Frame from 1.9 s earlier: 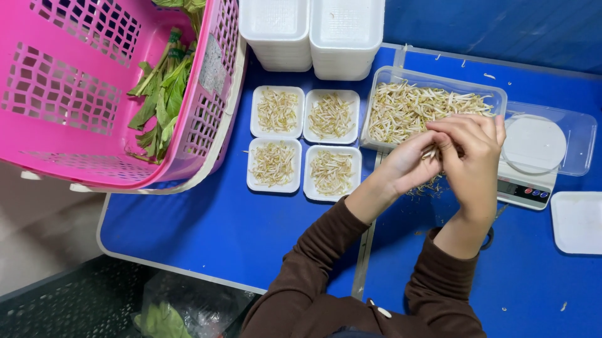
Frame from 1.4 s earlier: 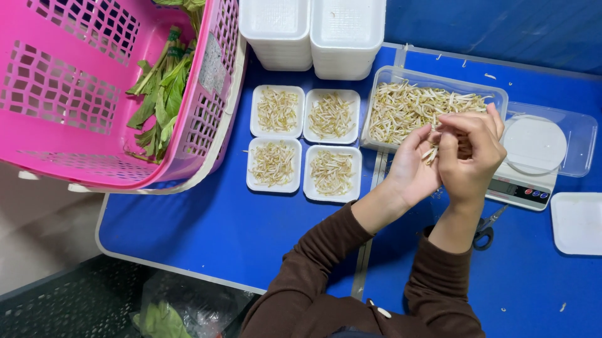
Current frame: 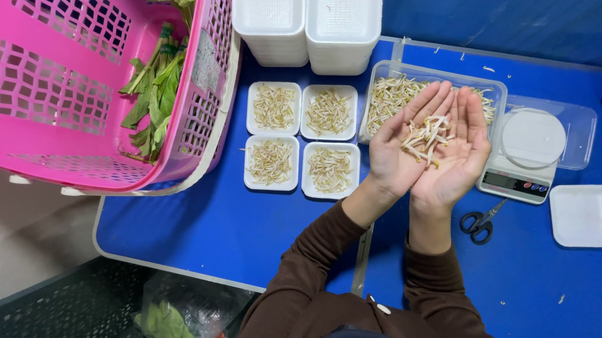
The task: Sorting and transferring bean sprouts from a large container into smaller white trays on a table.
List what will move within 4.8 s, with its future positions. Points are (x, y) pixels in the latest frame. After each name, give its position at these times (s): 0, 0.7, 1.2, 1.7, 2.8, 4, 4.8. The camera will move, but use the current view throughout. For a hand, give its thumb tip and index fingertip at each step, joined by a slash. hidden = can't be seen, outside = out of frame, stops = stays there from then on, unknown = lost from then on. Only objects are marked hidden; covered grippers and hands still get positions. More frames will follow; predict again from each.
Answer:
handful of bean sprouts: (427, 139) hidden hidden (509, 135) (534, 133) stops
left hand: (418, 116)/(429, 89) (455, 139)/(447, 92) (443, 137)/(464, 91) (462, 156)/(478, 118) (451, 170)/(466, 136) (432, 159)/(445, 126) (419, 102)/(425, 85)
right hand: (484, 132)/(475, 99) (463, 126)/(443, 98) (393, 88)/(456, 82) (537, 104)/(537, 91) (570, 101)/(567, 89) (421, 119)/(415, 97) (467, 99)/(473, 89)

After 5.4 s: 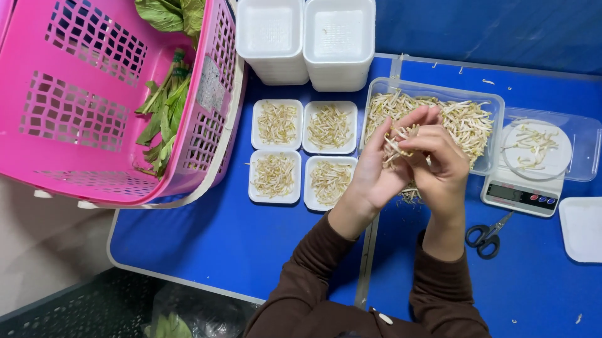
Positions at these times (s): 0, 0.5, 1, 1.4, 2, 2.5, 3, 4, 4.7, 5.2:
handful of bean sprouts: (399, 144) (380, 154) (391, 168) (397, 170) (389, 166) (392, 166) (392, 166) (404, 163) (423, 169) (420, 169)
left hand: (392, 118)/(425, 107) (379, 130)/(415, 118) (386, 138)/(420, 128) (389, 134)/(423, 125) (382, 131)/(416, 123) (385, 131)/(418, 124) (384, 130)/(418, 124) (393, 132)/(431, 122) (397, 133)/(433, 117) (382, 131)/(425, 111)
right hand: (400, 144)/(401, 142) (376, 165)/(373, 153) (394, 192)/(400, 160) (425, 173)/(427, 157) (450, 170)/(463, 166) (432, 175)/(438, 172) (438, 173)/(448, 174) (374, 163)/(387, 136) (398, 149)/(410, 135) (407, 154)/(420, 142)

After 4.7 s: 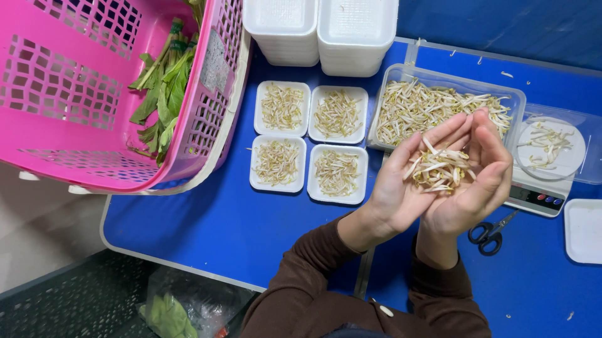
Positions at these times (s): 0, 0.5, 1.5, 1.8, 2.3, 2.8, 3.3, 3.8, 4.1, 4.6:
left hand: (424, 132)/(463, 116) (407, 129)/(455, 108) (418, 168)/(430, 97) (448, 152)/(432, 96) (404, 130)/(437, 101) (378, 128)/(427, 102) (378, 127)/(427, 102) (468, 164)/(470, 121) (474, 161)/(476, 120) (469, 162)/(477, 125)
right hand: (409, 143)/(422, 129) (417, 149)/(432, 136) (419, 145)/(435, 132) (419, 143)/(434, 129) (422, 138)/(434, 123) (422, 134)/(431, 117) (415, 137)/(420, 117) (417, 141)/(420, 107) (447, 149)/(453, 110) (412, 111)/(446, 96)

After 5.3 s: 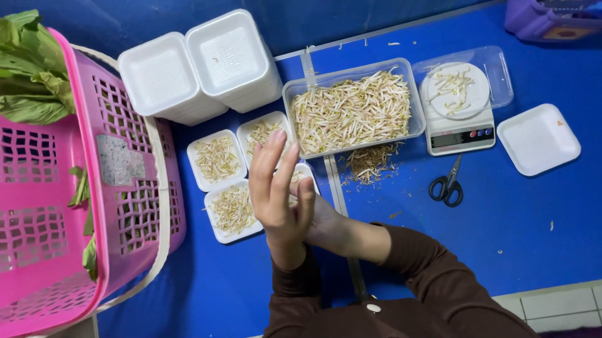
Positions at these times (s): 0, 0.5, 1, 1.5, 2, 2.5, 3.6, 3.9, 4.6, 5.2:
handful of bean sprouts: hidden (304, 195) (480, 70) (447, 92) stops
handful of bean sprouts: hidden hidden hidden hidden hidden hidden (381, 98) (367, 117) (316, 182) (322, 183)
left hand: (310, 178)/(298, 146) (257, 264)/(253, 238) (235, 287)/(244, 256) (217, 290)/(231, 260) (216, 283)/(232, 254) (209, 286)/(229, 255) (247, 180)/(262, 166) (307, 142)/(325, 125) (307, 151)/(328, 138) (309, 154)/(333, 137)
right hand: (277, 176)/(261, 186) (306, 169)/(296, 176) (498, 48)/(481, 45) (505, 42)/(489, 39) (379, 115)/(368, 94) (369, 125)/(357, 104) (380, 94)/(377, 90) (365, 119)/(369, 110) (333, 181)/(323, 166) (336, 193)/(330, 165)

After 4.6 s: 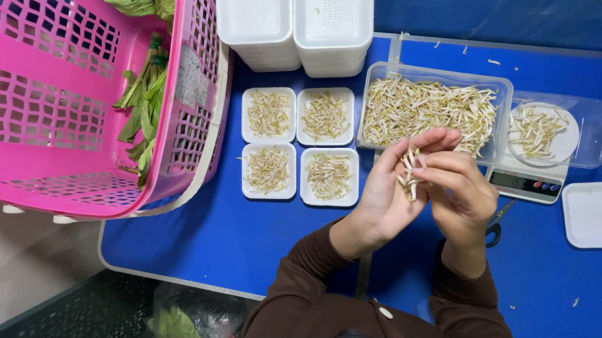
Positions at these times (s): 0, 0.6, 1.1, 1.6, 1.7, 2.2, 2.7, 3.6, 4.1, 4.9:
handful of bean sprouts: (410, 173) (417, 176) (416, 175) (415, 175) (416, 175) (425, 178) (415, 174) (413, 171) (381, 160) (474, 169)
left hand: (410, 138)/(443, 132) (415, 141)/(451, 133) (409, 141)/(446, 133) (412, 141)/(446, 133) (413, 141)/(449, 133) (422, 144)/(458, 138) (413, 140)/(447, 133) (419, 150)/(452, 141) (402, 151)/(430, 138) (472, 210)/(501, 189)
right hand: (434, 179)/(428, 160) (445, 192)/(444, 161) (448, 180)/(456, 176) (440, 173)/(433, 172) (443, 171)/(434, 172) (452, 169)/(452, 176) (446, 177)/(433, 174) (468, 176)/(452, 181) (460, 201)/(459, 202) (483, 180)/(471, 171)

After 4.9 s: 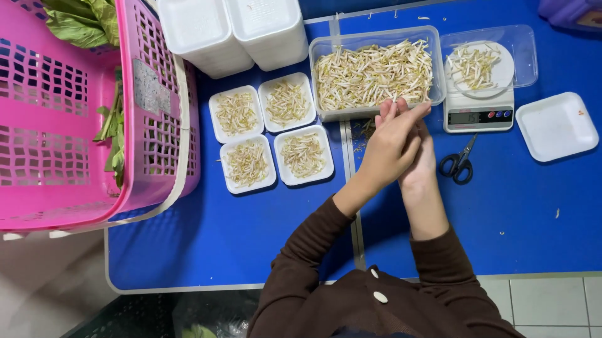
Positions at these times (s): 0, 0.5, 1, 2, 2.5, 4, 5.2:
handful of bean sprouts: (431, 111) (485, 103) (473, 62) stops
left hand: (419, 134)/(432, 104) (389, 157)/(398, 137) (335, 168)/(339, 158) (341, 166)/(343, 159) (343, 181)/(347, 177) (434, 267)/(446, 244) (431, 257)/(431, 249)
right hand: (420, 105)/(408, 100) (499, 82)/(491, 70) (531, 52)/(513, 45) (411, 144)/(420, 171) (414, 154)/(422, 184) (405, 88)/(407, 78) (475, 53)/(498, 28)

